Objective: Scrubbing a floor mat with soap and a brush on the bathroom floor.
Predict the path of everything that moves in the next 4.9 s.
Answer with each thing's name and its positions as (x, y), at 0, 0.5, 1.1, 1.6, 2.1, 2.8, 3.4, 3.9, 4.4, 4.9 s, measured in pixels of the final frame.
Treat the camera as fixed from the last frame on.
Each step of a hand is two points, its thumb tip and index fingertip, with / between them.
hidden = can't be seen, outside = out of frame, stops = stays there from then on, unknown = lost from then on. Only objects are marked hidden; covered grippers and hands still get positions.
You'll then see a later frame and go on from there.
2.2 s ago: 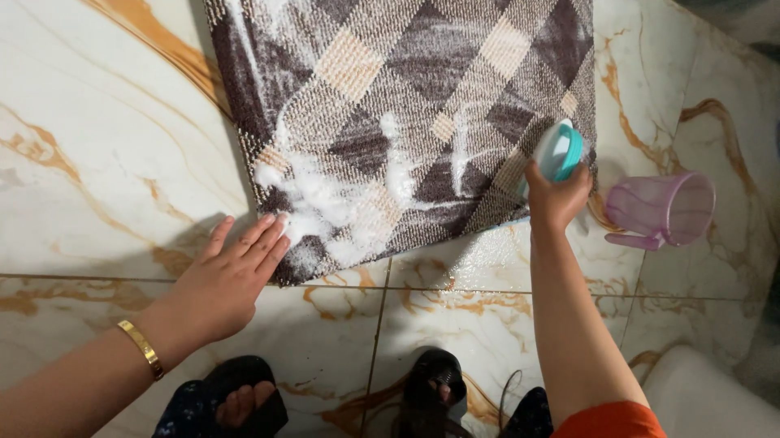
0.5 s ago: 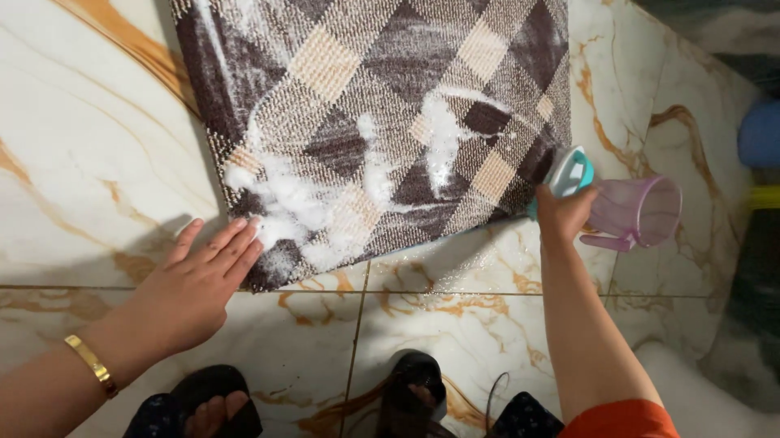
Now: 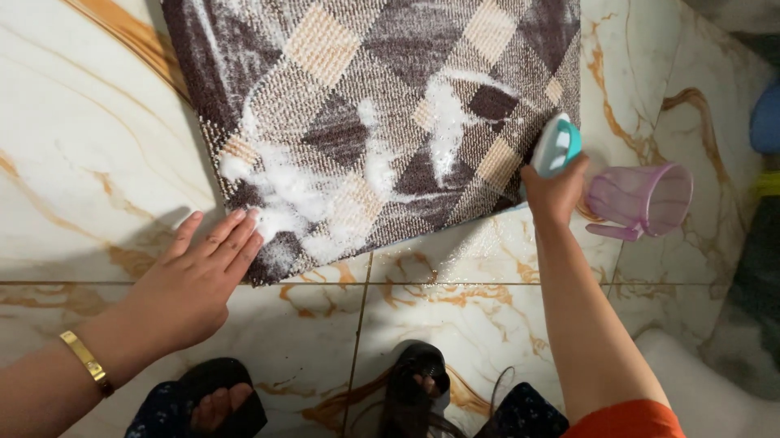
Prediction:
teal and white scrub brush: (556, 147) (508, 123) (568, 127) (596, 160) (601, 157) (593, 150) (591, 147) (580, 144) (552, 135) (516, 119)
left hand: (211, 286)/(259, 231) (215, 279)/(258, 230) (212, 280)/(257, 229) (206, 280)/(256, 229) (218, 281)/(261, 228) (217, 277)/(266, 226) (219, 275)/(269, 224) (217, 270)/(267, 224) (211, 271)/(261, 224) (208, 275)/(258, 224)
right hand: (526, 169)/(567, 158) (480, 152)/(524, 123) (538, 155)/(585, 129) (572, 172)/(606, 169) (575, 177)/(605, 163) (572, 166)/(604, 159) (566, 167)/(603, 155) (554, 164)/(590, 153) (523, 160)/(565, 145) (497, 145)/(532, 124)

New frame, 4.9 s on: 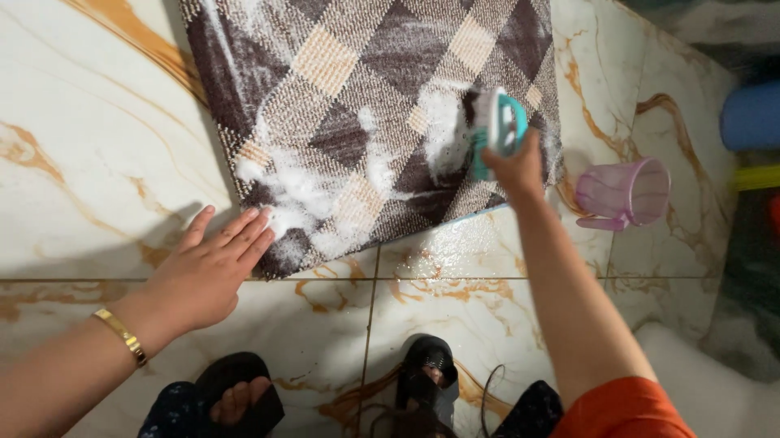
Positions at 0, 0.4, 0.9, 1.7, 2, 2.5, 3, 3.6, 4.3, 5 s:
teal and white scrub brush: (502, 127) (547, 147) (376, 126) (424, 134) (546, 145) (508, 148) (328, 203) (315, 188) (313, 204) (321, 192)
left hand: (225, 275)/(271, 227) (223, 276)/(268, 227) (221, 274)/(266, 224) (222, 270)/(268, 222) (219, 269)/(267, 221) (218, 267)/(264, 218) (219, 268)/(265, 218) (218, 260)/(262, 219) (215, 257)/(250, 217) (204, 256)/(224, 226)
right hand: (486, 151)/(517, 131) (519, 161)/(558, 156) (371, 162)/(413, 116) (412, 161)/(440, 147) (515, 152)/(560, 144) (483, 170)/(516, 161) (348, 236)/(362, 184) (338, 223)/(357, 179) (323, 233)/(350, 188) (332, 223)/(351, 188)

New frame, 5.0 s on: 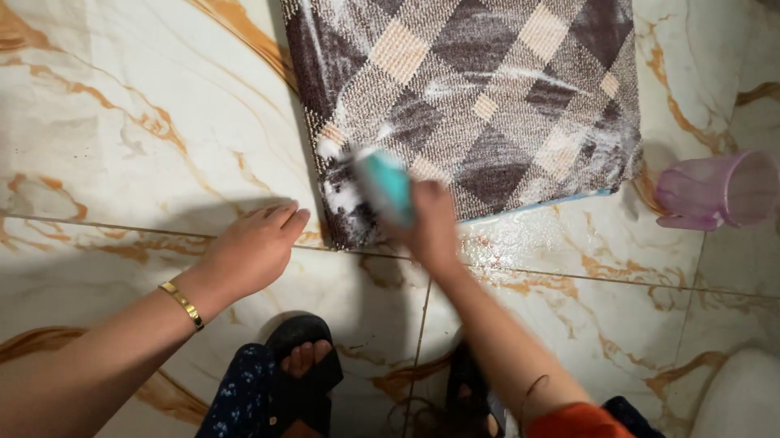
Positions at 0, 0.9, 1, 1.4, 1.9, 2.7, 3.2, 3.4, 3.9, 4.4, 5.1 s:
teal and white scrub brush: (384, 186) (558, 119) (459, 120) (573, 96) (614, 82) (618, 70) (340, 55) (490, 9) (473, 1) (440, 76) (324, 62)
brown checkered floor mat: (455, 85) (455, 85) (455, 85) (455, 85) (455, 85) (466, 81) (450, 95) (438, 99) (435, 108) stops
left hand: (282, 238)/(299, 213) (272, 246)/(289, 222) (286, 237)/(301, 214) (324, 171)/(329, 141) (342, 95)/(335, 51) (341, 115)/(336, 74) (334, 179)/(315, 150) (331, 182)/(314, 151) (328, 189)/(311, 153) (326, 190)/(308, 154) (260, 151)/(249, 119)
right hand: (393, 216)/(412, 183) (522, 132)/(559, 112) (447, 150)/(471, 129) (560, 92)/(564, 91) (580, 97)/(622, 85) (582, 80)/(634, 71) (358, 90)/(370, 63) (457, 33)/(493, 16) (449, 37)/(488, 5) (439, 100)/(453, 77) (322, 111)/(343, 54)

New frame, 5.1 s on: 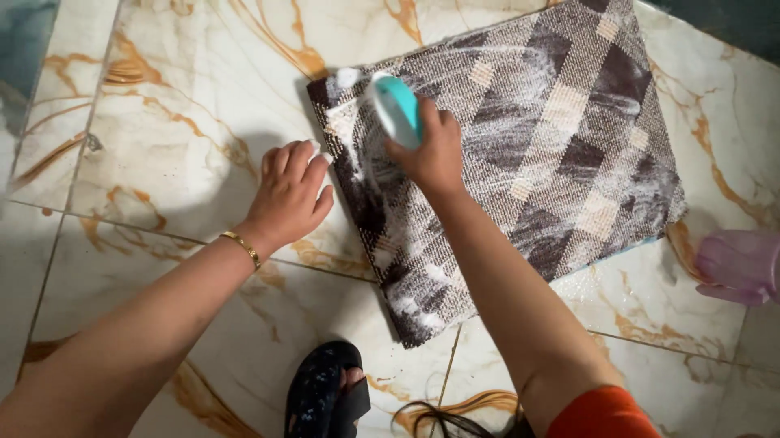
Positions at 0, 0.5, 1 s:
teal and white scrub brush: (396, 111) (353, 107) (405, 119)
left hand: (328, 188)/(323, 159) (328, 180)/(322, 150) (362, 136)/(349, 102)
right hand: (388, 154)/(415, 104) (368, 141)/(378, 85) (428, 136)/(436, 114)

